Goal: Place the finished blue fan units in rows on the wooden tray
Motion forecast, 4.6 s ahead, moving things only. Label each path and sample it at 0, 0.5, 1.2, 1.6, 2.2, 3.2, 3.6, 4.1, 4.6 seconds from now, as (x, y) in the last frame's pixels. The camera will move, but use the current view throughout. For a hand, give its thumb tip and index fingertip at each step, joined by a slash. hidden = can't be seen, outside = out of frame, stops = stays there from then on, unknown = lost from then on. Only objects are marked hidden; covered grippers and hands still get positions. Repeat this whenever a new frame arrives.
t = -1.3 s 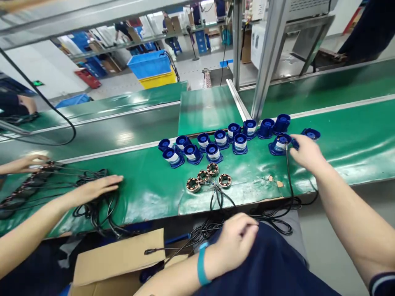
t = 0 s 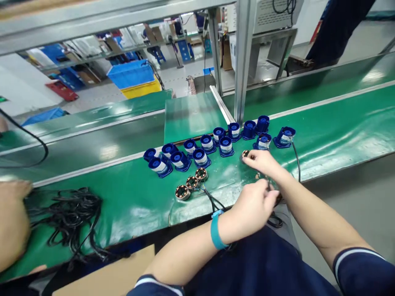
blue fan housing: (226, 146) (226, 146) (225, 152) (227, 158) (234, 158) (242, 154) (251, 153) (256, 149) (261, 148)
copper-wound stator with cord: (246, 155) (243, 151) (225, 147) (226, 154) (236, 154) hidden hidden hidden hidden
left hand: (279, 192)/(273, 201) (256, 187)/(255, 191) (247, 184)/(244, 181) (238, 196)/(242, 195) (252, 208)/(253, 206) (223, 227)/(225, 220) (216, 225)/(218, 229) (222, 225)/(225, 216) (221, 239)/(225, 242)
right hand: (243, 158)/(248, 161) (238, 154)/(239, 152) (222, 152)/(223, 141) (227, 165)/(224, 150) (229, 162)/(234, 151) (235, 160)/(241, 149) (244, 159)/(250, 148) (249, 157)/(255, 144) (253, 154)/(259, 139)

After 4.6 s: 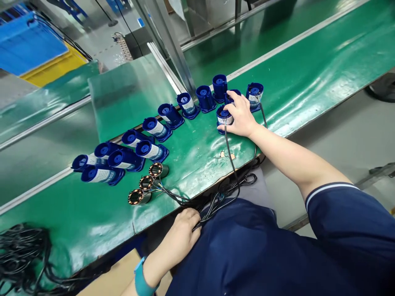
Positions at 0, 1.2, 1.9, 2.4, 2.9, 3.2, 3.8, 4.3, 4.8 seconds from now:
blue fan housing: (225, 118) (249, 76) (244, 78) stops
blue fan housing: (151, 150) (151, 150) (151, 150) (151, 150) (151, 150) (151, 150) (151, 150) (180, 147) (184, 147)
copper-wound stator with cord: (158, 171) (158, 171) (158, 171) (158, 171) (158, 171) (158, 171) (165, 169) (184, 134) (177, 144)
left hand: (197, 227)/(202, 227) (285, 172)/(281, 164) (193, 212)/(194, 205) (189, 215)/(195, 219) unknown
right hand: (217, 128)/(221, 108) (241, 90)/(245, 68) (221, 138)/(223, 133) (200, 206)/(203, 205) (187, 195)/(202, 198) (187, 183)/(174, 167) (167, 174)/(169, 170) (186, 145)/(196, 140) (182, 149)/(176, 139)

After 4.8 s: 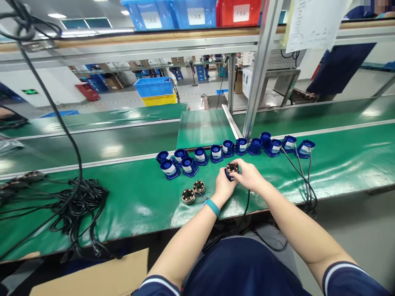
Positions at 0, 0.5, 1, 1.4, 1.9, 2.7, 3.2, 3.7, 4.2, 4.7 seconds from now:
blue fan housing: (230, 173) (233, 176) (231, 176) (239, 168) (254, 170) (264, 161) stops
copper-wound stator with cord: (199, 188) (199, 188) (199, 188) (199, 188) (199, 188) (199, 188) (198, 186) (221, 170) (229, 167) (232, 169)
left hand: (238, 179)/(229, 170) (240, 208)/(239, 206) (262, 238)/(260, 243) (279, 238)/(279, 256) (295, 237)/(298, 226) (203, 254)/(205, 246) (218, 268)/(227, 262) (259, 254)/(258, 257) (193, 268)/(192, 254) (217, 270)/(219, 262)
right hand: (232, 174)/(230, 165) (242, 179)/(236, 167) (228, 182)/(229, 170) (235, 171)/(240, 163) (250, 169)/(256, 163) (237, 221)/(232, 219) (196, 190)/(198, 192) (218, 175)/(221, 174) (225, 172)/(227, 169) (227, 172)/(229, 169)

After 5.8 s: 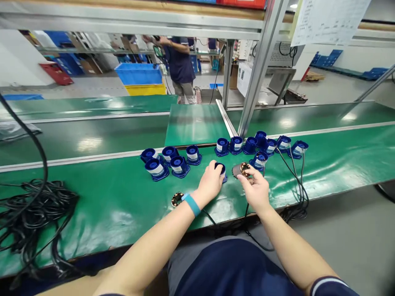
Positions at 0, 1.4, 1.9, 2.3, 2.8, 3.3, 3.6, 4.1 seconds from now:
blue fan housing: (220, 171) (229, 178) (228, 181) (227, 178) (231, 173) (232, 170) (236, 167) (236, 167)
blue fan housing: (180, 166) (180, 166) (180, 166) (180, 166) (180, 166) (180, 166) (182, 168) (200, 183)
copper-wound stator with cord: (241, 170) (234, 174) hidden hidden hidden hidden hidden hidden
copper-wound stator with cord: (178, 200) (178, 200) (178, 200) (178, 200) (178, 200) (178, 200) (183, 201) (220, 178)
left hand: (221, 175)/(223, 167) (236, 187)/(226, 171) (260, 254)/(247, 233) unknown
right hand: (238, 176)/(242, 173) (227, 184)/(230, 174) (225, 185)/(231, 174) (222, 180)/(229, 171) (227, 176)/(233, 168) (222, 173)/(229, 163) (179, 216)/(180, 205) (217, 186)/(222, 174)

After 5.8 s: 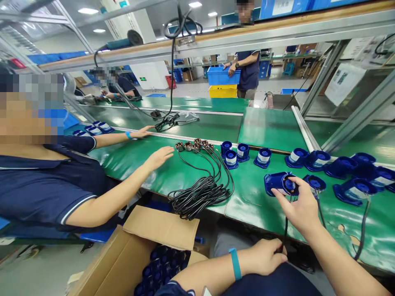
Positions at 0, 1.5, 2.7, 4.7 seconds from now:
blue fan housing: (281, 184) (291, 189) (346, 188) (371, 191)
left hand: (289, 263)/(288, 262) (352, 295)/(345, 263) (336, 233)/(344, 214) outside
right hand: (272, 191)/(284, 180) (285, 197)/(292, 185) (345, 199)/(355, 183) outside

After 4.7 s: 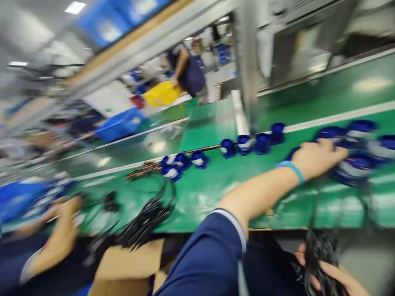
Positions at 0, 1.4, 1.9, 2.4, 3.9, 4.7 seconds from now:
blue fan housing: (199, 160) (199, 160) (199, 160) (199, 160) (199, 160) (209, 180)
bunch of stators with black cords: (147, 218) (141, 220) (128, 231) (125, 247) (121, 238) (121, 238)
copper-wound stator with cord: hidden hidden hidden hidden (202, 187) (202, 177)
left hand: (336, 158)/(340, 152) (169, 217)/(157, 199) (141, 233)/(131, 226) (146, 245)/(128, 244) (182, 257)/(187, 252) (217, 184)/(210, 173)

